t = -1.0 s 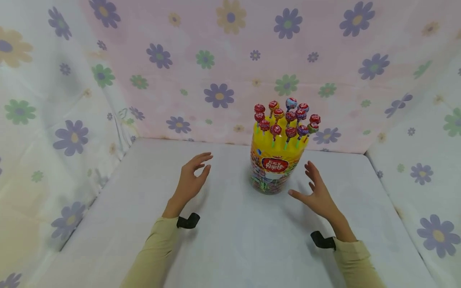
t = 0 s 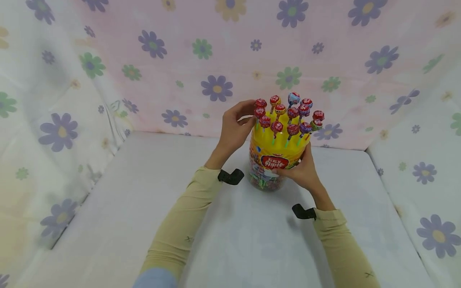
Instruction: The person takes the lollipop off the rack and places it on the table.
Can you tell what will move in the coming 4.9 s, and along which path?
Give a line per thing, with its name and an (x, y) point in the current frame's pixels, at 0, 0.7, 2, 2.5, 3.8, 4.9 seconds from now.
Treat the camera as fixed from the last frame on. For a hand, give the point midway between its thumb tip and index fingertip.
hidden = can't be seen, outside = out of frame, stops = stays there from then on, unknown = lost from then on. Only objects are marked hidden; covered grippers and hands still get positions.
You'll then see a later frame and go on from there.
red lollipop with yellow stick: (260, 104) (259, 104) (228, 136) (227, 150) (225, 155) hidden
left hand: (252, 109) (252, 107) (224, 139) (224, 154) (222, 156) (252, 116)

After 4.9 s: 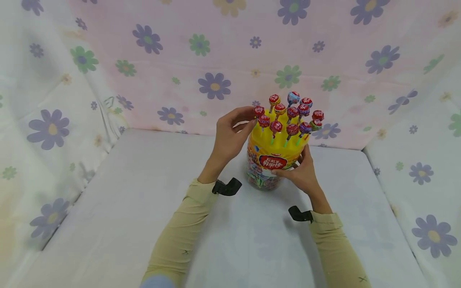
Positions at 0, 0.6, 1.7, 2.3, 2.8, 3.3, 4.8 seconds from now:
dark red lollipop with green stick: (259, 112) (259, 111) (232, 123) (221, 141) (215, 151) (215, 153) hidden
left hand: (250, 116) (252, 113) (228, 127) (216, 144) (212, 153) (211, 155) (216, 148)

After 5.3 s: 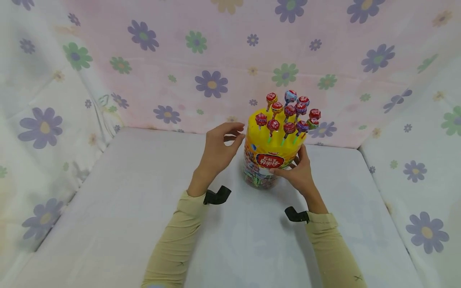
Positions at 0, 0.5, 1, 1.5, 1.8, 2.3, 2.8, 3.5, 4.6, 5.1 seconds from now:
pink-red lollipop with yellow stick: (261, 120) (261, 120) (262, 120) (250, 115) (237, 121) (215, 135) (204, 151) stops
left hand: (239, 131) (254, 125) (257, 122) (245, 118) (233, 123) (213, 137) (201, 154) (199, 154) (198, 153) (212, 146)

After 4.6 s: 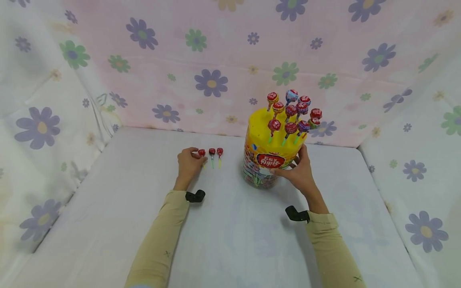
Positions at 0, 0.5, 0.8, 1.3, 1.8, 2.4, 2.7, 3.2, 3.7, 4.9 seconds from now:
red lollipop with green stick: (274, 126) (274, 126) (274, 126) (274, 126) (275, 125) (276, 126) (273, 122) (250, 131) (227, 139) (193, 150)
left hand: (197, 153) (212, 146) (227, 142) (249, 135) (267, 130) (270, 129) (267, 125) (245, 133) (223, 142) (190, 153)

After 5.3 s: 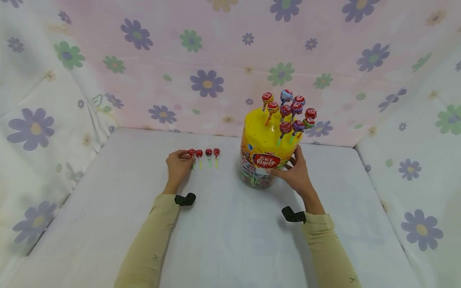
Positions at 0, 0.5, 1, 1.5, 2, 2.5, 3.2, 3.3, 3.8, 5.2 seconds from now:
yellow-red lollipop with yellow stick: (267, 98) (267, 98) (267, 98) (267, 98) (267, 98) (267, 97) (262, 91) (258, 91) (226, 116) (184, 156)
left hand: (187, 155) (189, 155) (188, 154) (201, 145) (231, 123) (257, 103) (257, 98) (253, 97) (223, 120) (178, 159)

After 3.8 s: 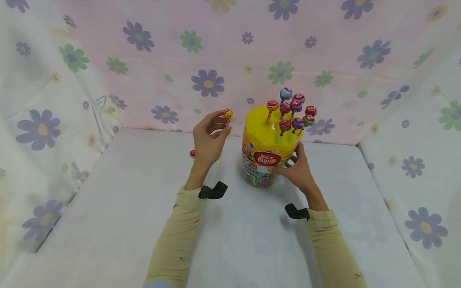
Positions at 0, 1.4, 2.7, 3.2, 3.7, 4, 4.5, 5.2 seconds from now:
yellow-red lollipop with yellow stick: (226, 114) (186, 155) hidden (186, 154) stops
orange-red wrapped lollipop: (272, 106) (272, 106) (272, 106) (272, 106) (272, 106) (272, 105) (248, 104) (190, 141)
left hand: (223, 119) (181, 158) (189, 151) (231, 127) (261, 111) (265, 109) (241, 110) (186, 145)

